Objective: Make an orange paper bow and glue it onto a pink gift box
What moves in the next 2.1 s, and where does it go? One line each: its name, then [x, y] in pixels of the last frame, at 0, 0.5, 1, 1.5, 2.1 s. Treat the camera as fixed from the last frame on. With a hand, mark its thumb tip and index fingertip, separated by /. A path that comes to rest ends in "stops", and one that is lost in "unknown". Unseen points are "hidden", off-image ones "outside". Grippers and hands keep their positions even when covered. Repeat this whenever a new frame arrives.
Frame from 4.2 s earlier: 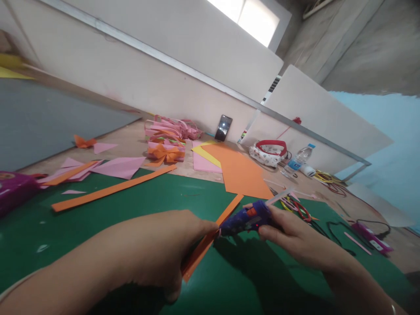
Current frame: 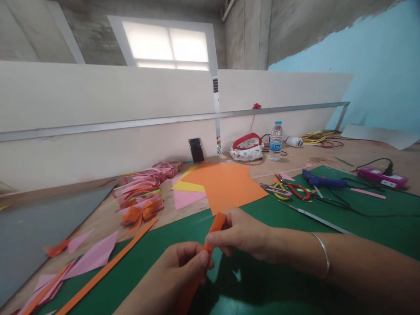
orange paper strip: [206, 250] [203, 253] [207, 236] [214, 226] [215, 223]
left hand: [213, 244]/[210, 270] [210, 242]/[207, 271] [207, 244]/[201, 275] [210, 249]/[198, 283] [217, 249]/[206, 276]
right hand: [207, 245]/[216, 248] [205, 227]/[219, 241] [215, 202]/[225, 216] [220, 201]/[230, 211] [210, 218]/[222, 231]

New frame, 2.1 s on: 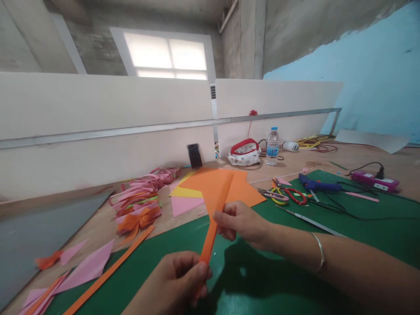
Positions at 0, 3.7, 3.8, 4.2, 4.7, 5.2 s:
orange paper strip: [213, 229] [147, 235] [147, 236] [114, 258] [137, 243] [142, 243]
small thread snips: [268, 192] [234, 197] [222, 213] [204, 236] [203, 242] [204, 246]
left hand: [215, 256]/[204, 284] [185, 238]/[183, 240] [184, 237]/[181, 240] [182, 236]/[183, 241] [190, 239]/[187, 245] [193, 247]/[188, 246]
right hand: [208, 224]/[220, 237] [244, 200]/[235, 196] [228, 222]/[219, 215] [206, 240]/[204, 253] [205, 250]/[207, 267] [207, 254]/[203, 266]

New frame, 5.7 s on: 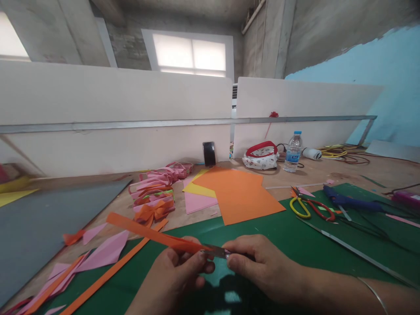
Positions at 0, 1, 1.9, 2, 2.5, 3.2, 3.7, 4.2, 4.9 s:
orange paper strip: [161, 238] [162, 236] [174, 235] [172, 235] [177, 239] [181, 239] [182, 235] [183, 236] [187, 238]
left hand: [213, 249]/[205, 249] [212, 245]/[207, 248] [218, 251]/[218, 255] [217, 249]/[219, 254] [221, 256]/[219, 260] [216, 251]/[210, 246] [208, 241]/[208, 245] [211, 246]/[210, 247] [214, 249]/[214, 247]
right hand: [227, 264]/[222, 277] [227, 258]/[221, 274] [225, 262]/[214, 275] [225, 261]/[213, 273] [225, 264]/[215, 279] [225, 260]/[218, 275] [225, 263]/[218, 276] [222, 260]/[213, 275] [222, 261]/[210, 273]

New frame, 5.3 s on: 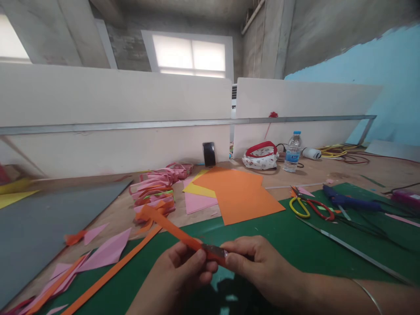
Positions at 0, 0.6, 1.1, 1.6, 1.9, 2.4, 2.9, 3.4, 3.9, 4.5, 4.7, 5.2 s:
orange paper strip: [187, 238] [189, 240] [194, 243] [195, 242] [195, 242] [198, 244] stops

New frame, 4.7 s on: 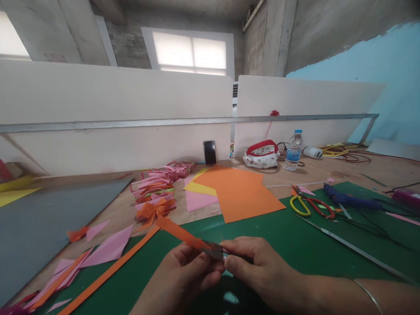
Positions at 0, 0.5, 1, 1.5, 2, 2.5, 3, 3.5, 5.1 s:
left hand: [220, 251]/[221, 248] [220, 252]/[218, 249] [226, 257]/[223, 254] [230, 260]/[226, 259] [207, 243]/[205, 244] [210, 243]/[210, 249] [208, 245]/[209, 247] [211, 245]/[210, 247] [218, 249]/[214, 256]
right hand: [223, 261]/[215, 273] [224, 258]/[216, 275] [224, 263]/[215, 278] [222, 260]/[217, 282] [224, 258]/[224, 277] [224, 264]/[216, 271] [225, 263]/[218, 273] [225, 259]/[218, 272] [224, 258]/[215, 275]

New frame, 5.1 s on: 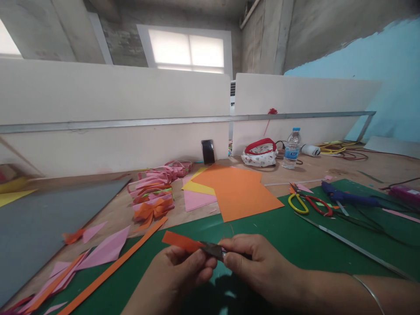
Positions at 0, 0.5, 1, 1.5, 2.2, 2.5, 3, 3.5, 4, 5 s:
left hand: [215, 249]/[212, 256] [217, 253]/[209, 269] [218, 253]/[211, 265] [208, 243]/[205, 239] [210, 244]/[203, 247] [208, 243]/[206, 244] [210, 245]/[204, 245] [213, 246]/[202, 243] [212, 245]/[201, 245] [216, 248]/[210, 247]

